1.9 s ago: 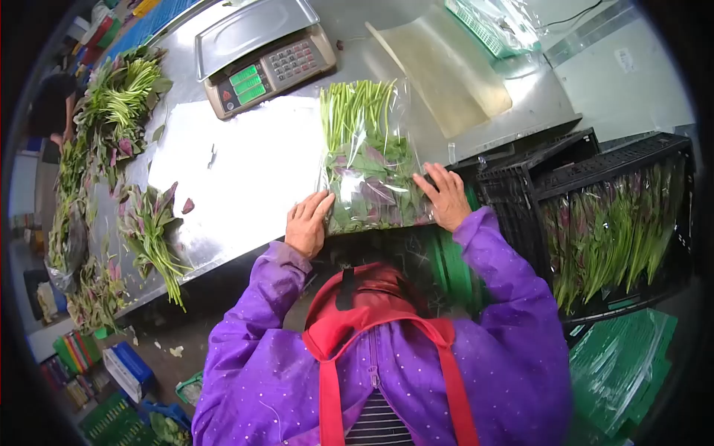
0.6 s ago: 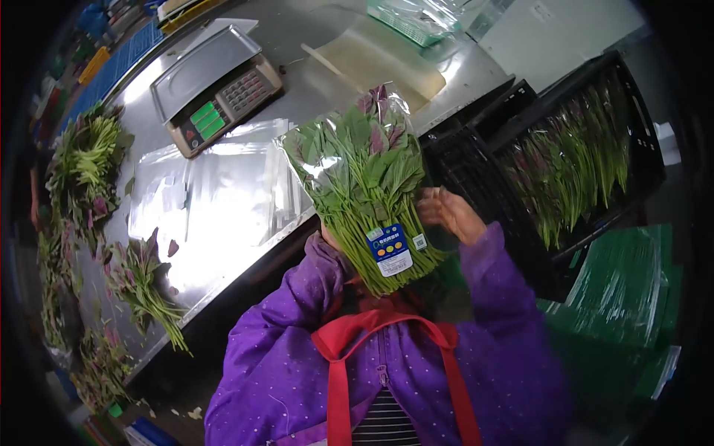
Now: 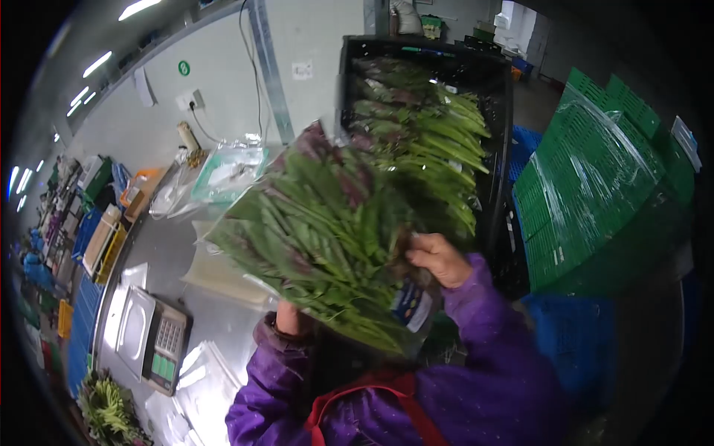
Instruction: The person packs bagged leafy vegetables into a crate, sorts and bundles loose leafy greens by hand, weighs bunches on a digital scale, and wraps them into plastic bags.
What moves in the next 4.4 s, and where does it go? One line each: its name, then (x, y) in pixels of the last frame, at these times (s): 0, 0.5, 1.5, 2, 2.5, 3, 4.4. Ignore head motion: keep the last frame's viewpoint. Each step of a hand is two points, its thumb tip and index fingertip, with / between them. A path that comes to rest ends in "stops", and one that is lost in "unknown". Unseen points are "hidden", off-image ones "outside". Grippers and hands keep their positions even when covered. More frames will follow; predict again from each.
clear bag of leafy greens: (326, 240) (521, 168) (420, 104) (403, 84) (400, 76) (413, 83) (415, 80)
left hand: (293, 284)/(308, 269) (440, 86)/(437, 66) (422, 117)/(422, 97) (410, 117)/(408, 92) (355, 87)/(358, 80) (367, 64)/(366, 58) (354, 154)/(365, 139)
right hand: (406, 255)/(395, 255) (577, 195)/(571, 193) (434, 77)/(441, 82) (415, 84)/(413, 63) (413, 77)/(416, 63) (414, 119)/(415, 104) (410, 131)/(413, 118)

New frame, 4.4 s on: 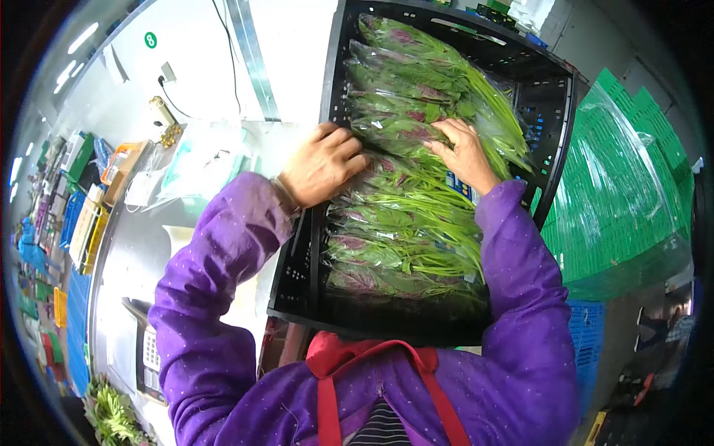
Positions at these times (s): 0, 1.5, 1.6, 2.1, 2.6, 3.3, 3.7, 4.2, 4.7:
left hand: (346, 177)/(364, 158) (343, 203)/(342, 200) (344, 195)/(343, 193) (352, 176)/(349, 171) (336, 266)/(353, 247) (348, 224)/(353, 215) (336, 291)/(345, 279) (335, 267)/(336, 260) (336, 256)/(333, 253)
right hand: (428, 145)/(435, 125) (430, 190)/(436, 187) (430, 190)/(436, 187) (413, 239)/(416, 227) (415, 220)/(419, 215) (405, 272)/(407, 252) (407, 257)/(410, 242) (406, 260)/(410, 244) (394, 298)/(395, 290)

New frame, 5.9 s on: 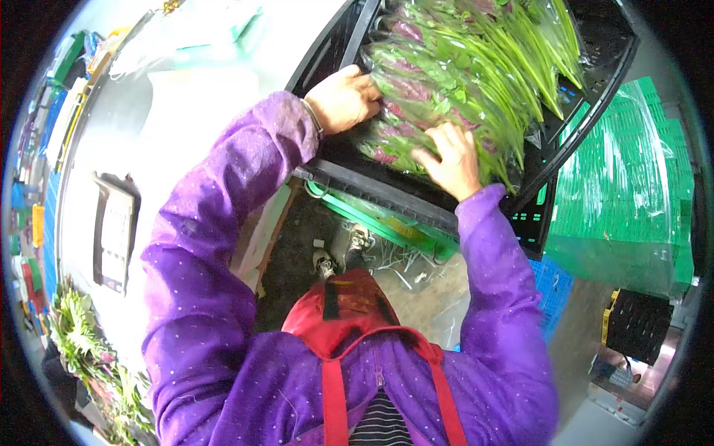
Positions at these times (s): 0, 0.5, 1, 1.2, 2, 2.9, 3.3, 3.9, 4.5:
clear bag of leafy greens: outside outside hidden hidden hidden hidden (561, 437) outside outside
black plastic crate: (471, 76) (471, 76) (471, 76) (458, 29) (525, 9) (633, 357) (540, 380) (523, 414) (510, 418)
left hand: (368, 113)/(371, 109) (471, 120)/(501, 66) (438, 71)/(442, 24) outside outside unknown
right hand: (417, 154)/(430, 135) (489, 84)/(516, 51) outside (626, 104)/(647, 118) unknown

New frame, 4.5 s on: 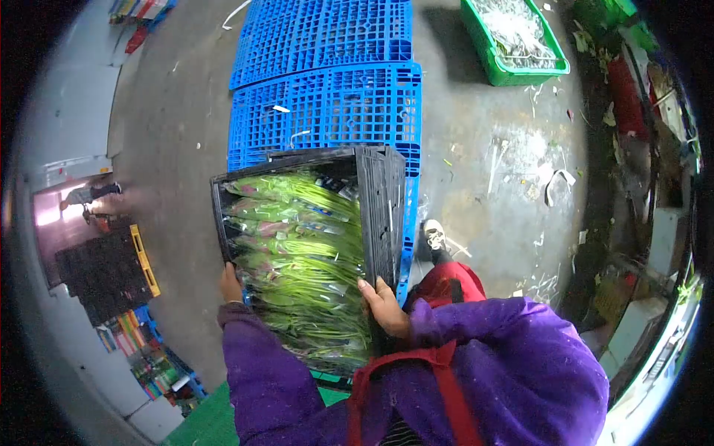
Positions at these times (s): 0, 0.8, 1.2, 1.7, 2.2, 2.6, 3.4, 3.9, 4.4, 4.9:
clear bag of leafy greens: (290, 190) (279, 175) (281, 186) (281, 186) hidden hidden hidden hidden hidden hidden
black plastic crate: (303, 265) (312, 248) (303, 248) (303, 248) (303, 248) hidden hidden hidden hidden hidden
left hand: (226, 263)/(237, 275) (222, 243)/(228, 250) (276, 333)/(290, 326) unknown
right hand: (360, 283)/(362, 292) (355, 278)/(357, 284) (454, 292)/(455, 294) (506, 342)/(505, 342) (606, 351)/(602, 350) (617, 342)/(613, 342) (614, 412)/(611, 414) (606, 419)/(606, 419) unknown

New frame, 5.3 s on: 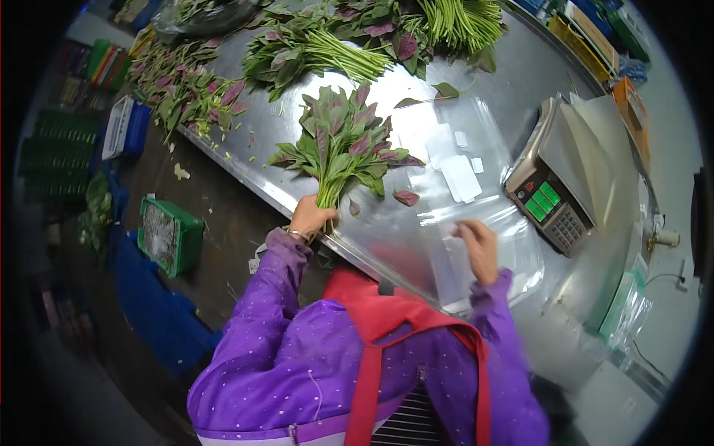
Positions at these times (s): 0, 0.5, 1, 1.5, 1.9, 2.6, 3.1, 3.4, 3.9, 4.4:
small bunch of green and purple leafy greens: (338, 154) (329, 150) (303, 144) (226, 125) (269, 130) (271, 111) (242, 89) (256, 122) (251, 145) (245, 144)
large bunch of green and purple leafy greens: (312, 54) (312, 54) (312, 54) (312, 54) (312, 54) (302, 52) (276, 33) (314, 80) (314, 100) (305, 101)
left hand: (333, 212)/(331, 207) (325, 203)/(332, 199) (298, 167)/(311, 177) (248, 149)/(250, 159) (278, 167)/(281, 169) (318, 74)/(318, 74) (275, 62)/(279, 57) (291, 120)/(301, 117) (297, 143)/(303, 138) (283, 145)/(299, 138)
right hand: (463, 227)/(458, 225) (376, 173)/(379, 173) (379, 149)/(375, 147) (355, 168)/(356, 163) (290, 169)/(294, 172) (332, 65)/(347, 61) (283, 61)/(285, 55) (315, 114)/(313, 115) (322, 134)/(321, 130) (306, 137)/(309, 135)

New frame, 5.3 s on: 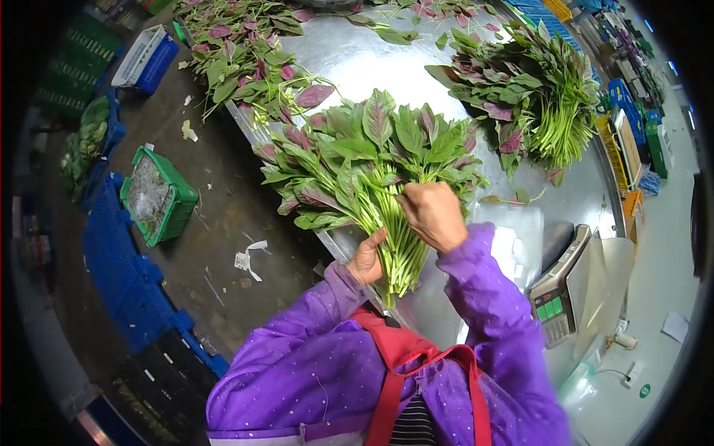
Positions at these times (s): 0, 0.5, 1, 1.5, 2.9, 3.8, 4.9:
small bunch of green and purple leafy greens: (329, 195) (349, 193) (342, 192) (344, 197) (375, 203) (375, 211) (404, 199)
large bunch of green and purple leafy greens: (396, 173) (426, 182) (436, 180) (438, 190) (473, 209) (508, 225) (658, 325)
left hand: (383, 229)/(405, 222) (389, 232)/(408, 224) (393, 237)/(403, 226) (395, 236)/(400, 225) (428, 277)/(435, 260) (437, 251)/(443, 244) (410, 213)/(417, 212)
right hand: (398, 200)/(413, 202) (419, 252)/(430, 258) (424, 226)/(414, 219) (416, 230)/(408, 223) (416, 291)/(413, 259) (448, 271)/(447, 246) (629, 325)/(631, 323)

